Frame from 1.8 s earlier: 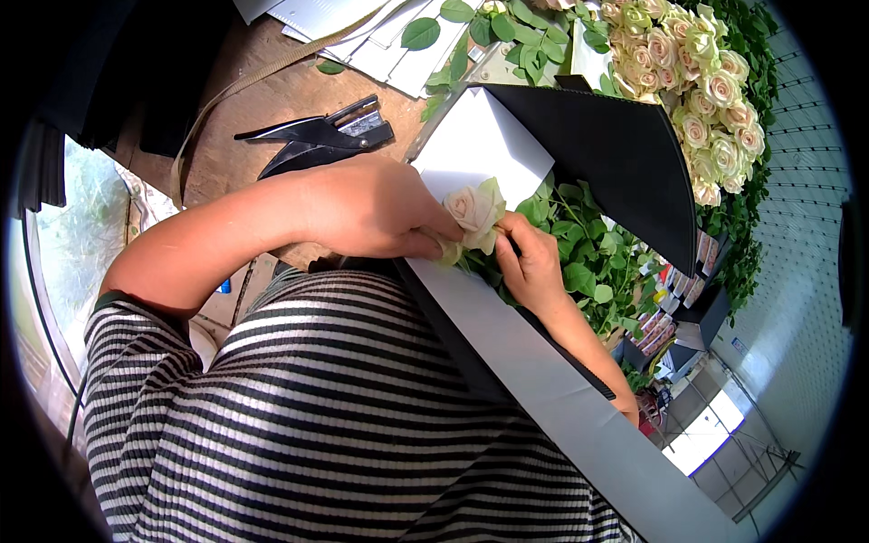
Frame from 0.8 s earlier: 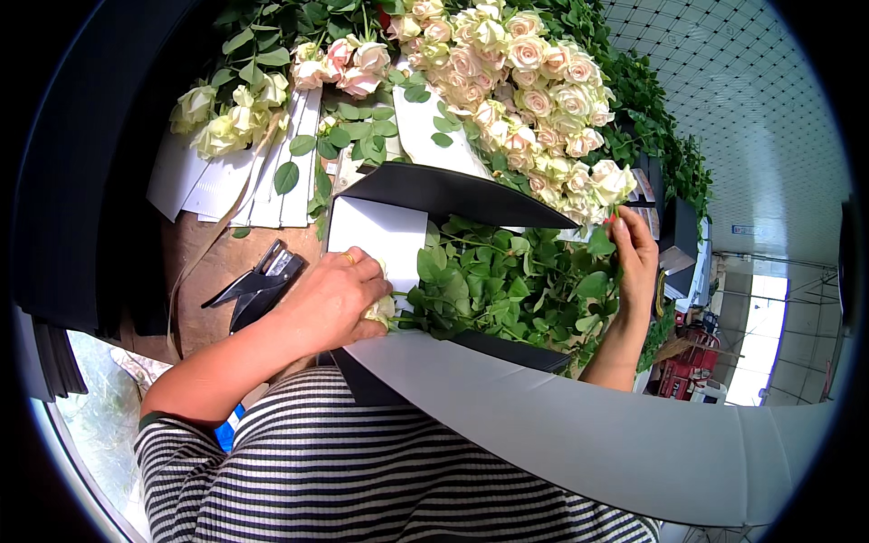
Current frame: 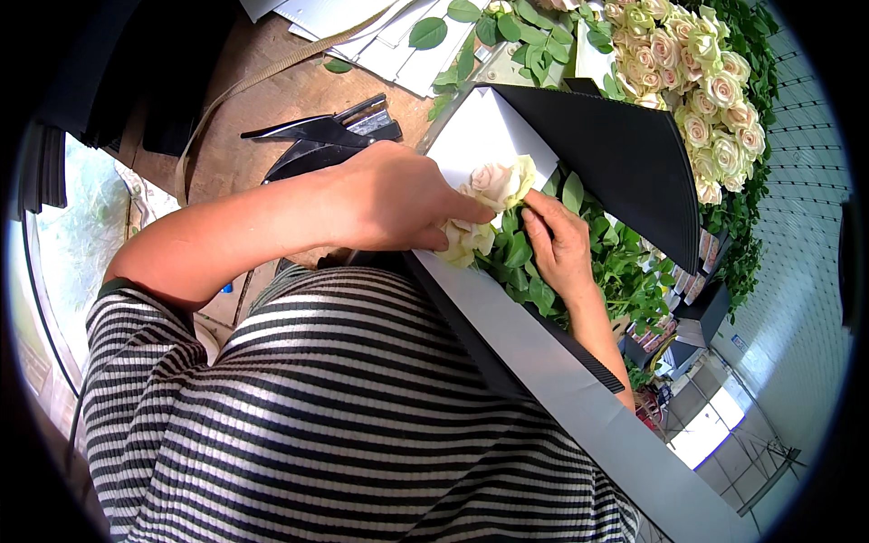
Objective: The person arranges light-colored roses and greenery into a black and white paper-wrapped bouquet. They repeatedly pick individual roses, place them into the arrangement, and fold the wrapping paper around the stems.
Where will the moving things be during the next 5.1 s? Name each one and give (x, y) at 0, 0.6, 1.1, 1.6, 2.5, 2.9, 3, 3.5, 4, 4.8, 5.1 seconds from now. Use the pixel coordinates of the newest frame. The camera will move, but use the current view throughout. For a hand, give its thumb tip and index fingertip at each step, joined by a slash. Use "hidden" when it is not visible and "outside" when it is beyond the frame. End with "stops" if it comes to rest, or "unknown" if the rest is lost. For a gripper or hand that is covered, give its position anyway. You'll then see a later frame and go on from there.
cream-pink rose: (500, 183) (501, 208) hidden hidden hidden hidden hidden hidden hidden hidden hidden
left hand: (432, 246)/(478, 211) (446, 242)/(495, 187) (456, 210)/(494, 182) (457, 182)/(479, 163) (416, 185)/(450, 168) (405, 176)/(443, 154) (406, 177)/(445, 155) (398, 187)/(439, 157) (401, 191)/(445, 161) (405, 176)/(447, 161) (405, 187)/(448, 162)
right hand: (524, 213)/(521, 193) (531, 226)/(540, 200) (586, 278)/(596, 270) (607, 311)/(623, 304) (604, 305)/(616, 304) (616, 313)/(609, 307) (626, 321)/(624, 313) (647, 381)/(663, 361) (649, 380)/(657, 355) (623, 363)/(627, 358) (594, 337)/(596, 331)

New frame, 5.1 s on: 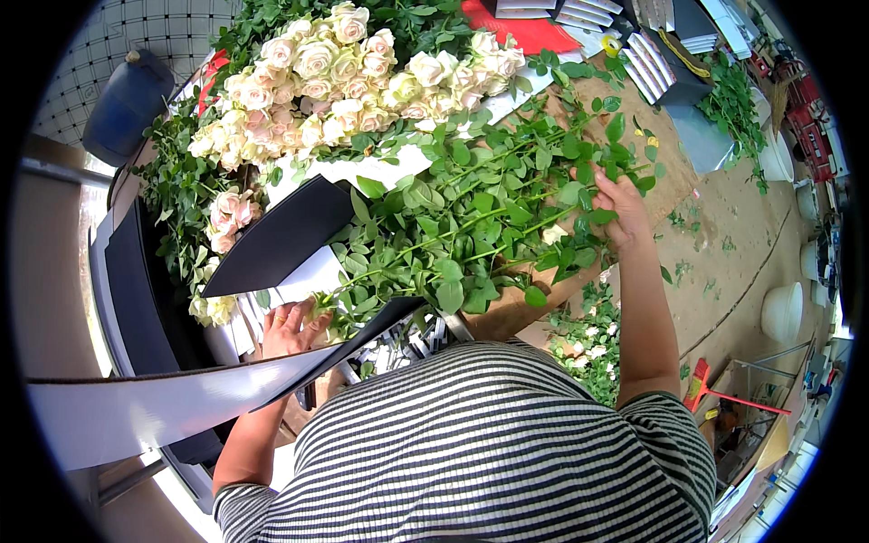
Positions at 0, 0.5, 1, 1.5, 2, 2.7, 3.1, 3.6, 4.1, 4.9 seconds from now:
cream-pink rose: (428, 68) (428, 68) outside (342, 18) (312, 252) (320, 268) (310, 294) stops
left hand: (329, 346)/(326, 316) (345, 353)/(313, 304) (349, 364)/(317, 316) (332, 327)/(319, 297) (365, 334)/(334, 290) (352, 350)/(331, 300) (338, 348)/(316, 302) (358, 340)/(327, 297) (364, 349)/(334, 300) (364, 350)/(335, 302)
right hand: (596, 180)/(597, 171) (473, 39)/(458, 33) outside outside (362, 232)/(337, 232) (350, 251)/(328, 252) (363, 268)/(334, 269) (327, 248)/(304, 241) (443, 48)/(450, 38) (449, 31)/(450, 18)

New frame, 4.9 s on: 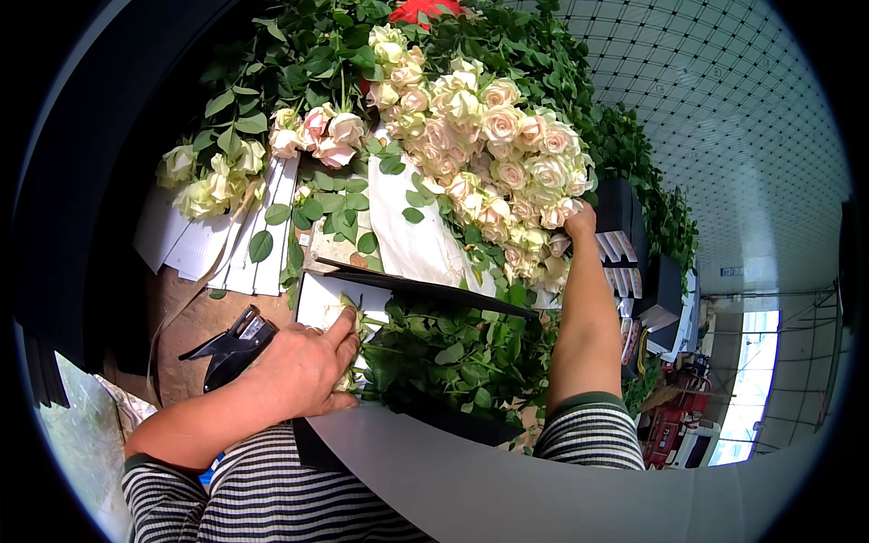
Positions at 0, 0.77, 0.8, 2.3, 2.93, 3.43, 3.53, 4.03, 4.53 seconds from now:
long white cardboard divider strip: (496, 495) (496, 495) (496, 495) (496, 495) (449, 307) (508, 266) (503, 265) (518, 265) (450, 173)
pale long-stemmed rose: (561, 213) (826, 320) (833, 331) (345, 292) hidden hidden hidden hidden hidden
greenish-cream rose: hidden hidden hidden hidden hidden (492, 94) (492, 94) (666, 36) (825, 381)
left hand: (347, 403)/(350, 337) (350, 398)/(355, 331) (350, 397)/(354, 331) (350, 392)/(342, 339) (316, 294)/(323, 282) (400, 369)/(409, 309) (400, 373)/(412, 313) (393, 358)/(403, 296) (381, 329)/(386, 275)
right hand: (562, 211)/(571, 203) (809, 303)/(813, 293) (814, 307)/(819, 296) (520, 422)/(510, 373) (452, 314)/(446, 296) (558, 150)/(543, 125) (520, 93)/(503, 76) (644, 50)/(646, 37) (800, 376)/(811, 360)

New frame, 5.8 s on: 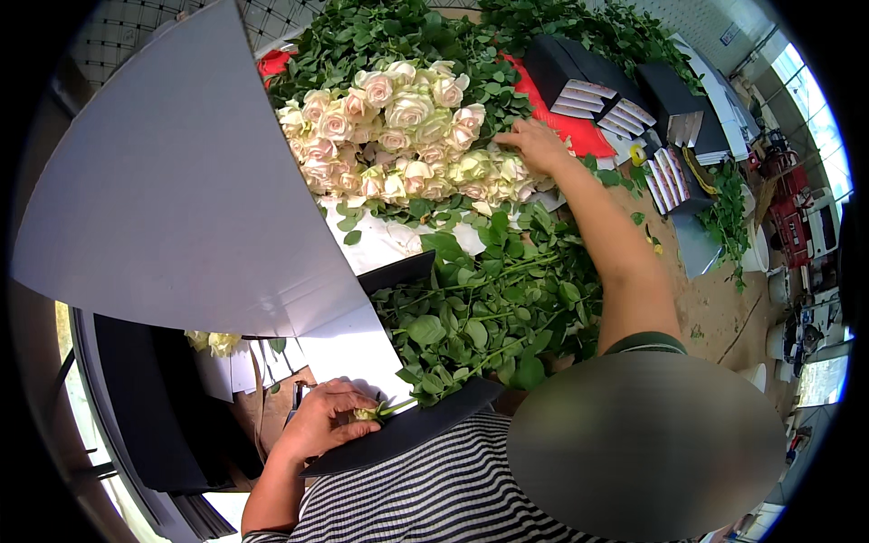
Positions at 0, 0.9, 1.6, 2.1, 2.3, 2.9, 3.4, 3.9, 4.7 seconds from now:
peach rose with greenish outer petals: hidden outside (476, 249) (371, 387) (384, 389) (363, 400) (357, 398) (368, 398) (351, 398)
cream-pink rose: hidden (666, 97) (477, 355) (504, 318) (511, 307) (528, 283) (394, 343) (376, 341) (372, 350)
left hand: (378, 430)/(375, 408) (376, 426)/(376, 403) (381, 422)/(375, 398) (360, 426)/(366, 407) (371, 419)/(352, 374) (376, 429)/(361, 391) (374, 425)/(356, 386) (377, 424)/(370, 384) (364, 421)/(338, 371)
right hand: (520, 146)/(498, 143) outside unknown

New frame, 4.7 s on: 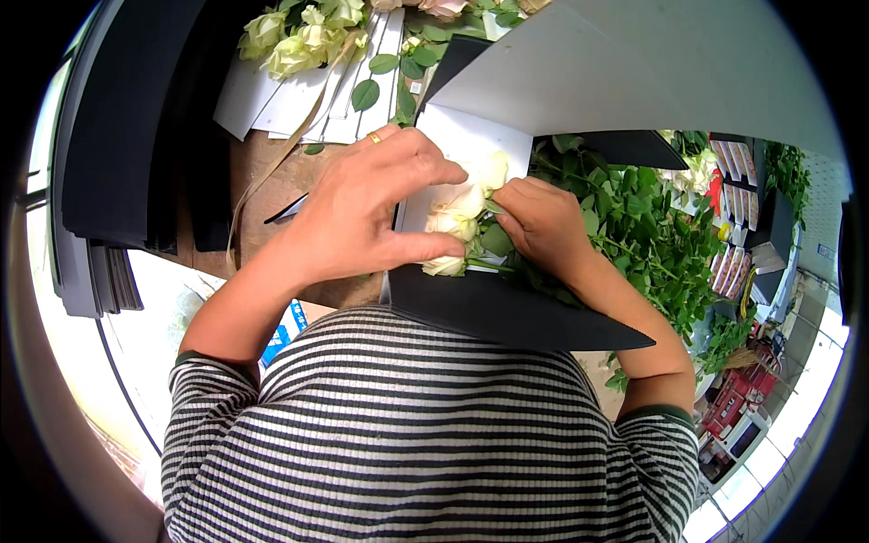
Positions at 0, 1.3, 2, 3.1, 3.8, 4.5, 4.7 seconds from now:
cream-pink rose: (475, 181) (435, 176) (471, 196) hidden hidden hidden hidden
cream-pink rose: hidden (816, 189) (475, 155) (459, 163) stops
large blush rose: hidden hidden hidden outside (722, 31) (778, 78) hidden
left hand: (448, 259)/(463, 179) (426, 270)/(444, 180) (449, 274)/(467, 184) (433, 268)/(458, 177) (442, 262)/(450, 171) stops
right hand: (497, 214)/(497, 204) (810, 181)/(825, 169) (534, 178)/(504, 157) outside unknown

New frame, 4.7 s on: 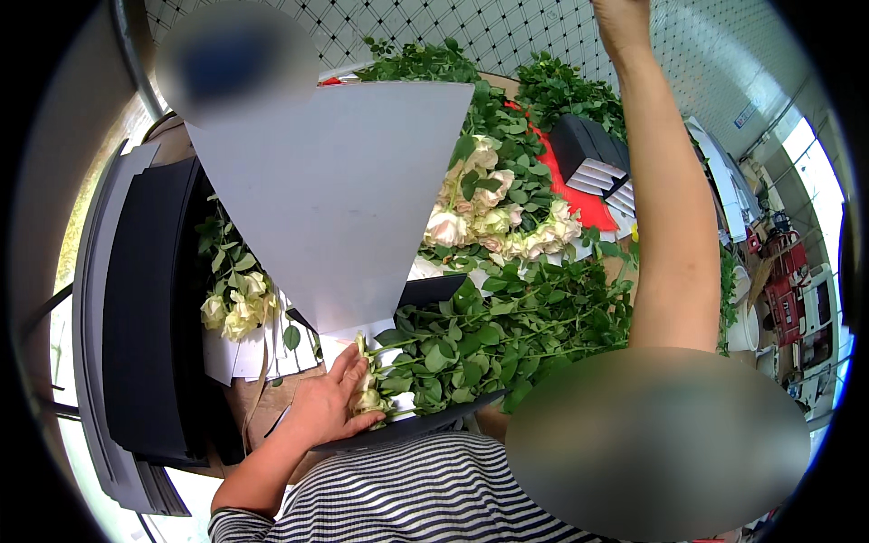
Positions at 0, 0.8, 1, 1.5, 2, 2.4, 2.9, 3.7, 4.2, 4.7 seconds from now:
long white cardboard divider strip: (339, 204) (339, 204) (339, 204) (339, 204) (339, 204) (379, 404) (398, 412) (395, 439) (373, 446) (373, 446)
cream-pink rose: hidden (368, 316) (368, 320) (355, 333) (352, 331) hidden hidden hidden hidden hidden
large blush rose: hidden hidden hidden hidden hidden hidden (411, 174) (516, 140) (351, 408) (348, 408)
left hand: (381, 418)/(360, 363) (387, 413)/(369, 358) (388, 413)/(369, 360) (385, 417)/(370, 360) (386, 417)/(367, 359) (382, 408)/(375, 367) (390, 409)/(397, 390) (391, 424)/(392, 395) (367, 365)/(382, 369) (379, 433)/(378, 418)
right hand: outside (405, 323)/(376, 320) (409, 327)/(382, 320) (391, 334)/(371, 324) (437, 258)/(434, 229) (449, 407)/(439, 398) (438, 418)/(407, 413) (532, 151)/(515, 111) (408, 402)/(407, 397) (422, 291)/(399, 280)

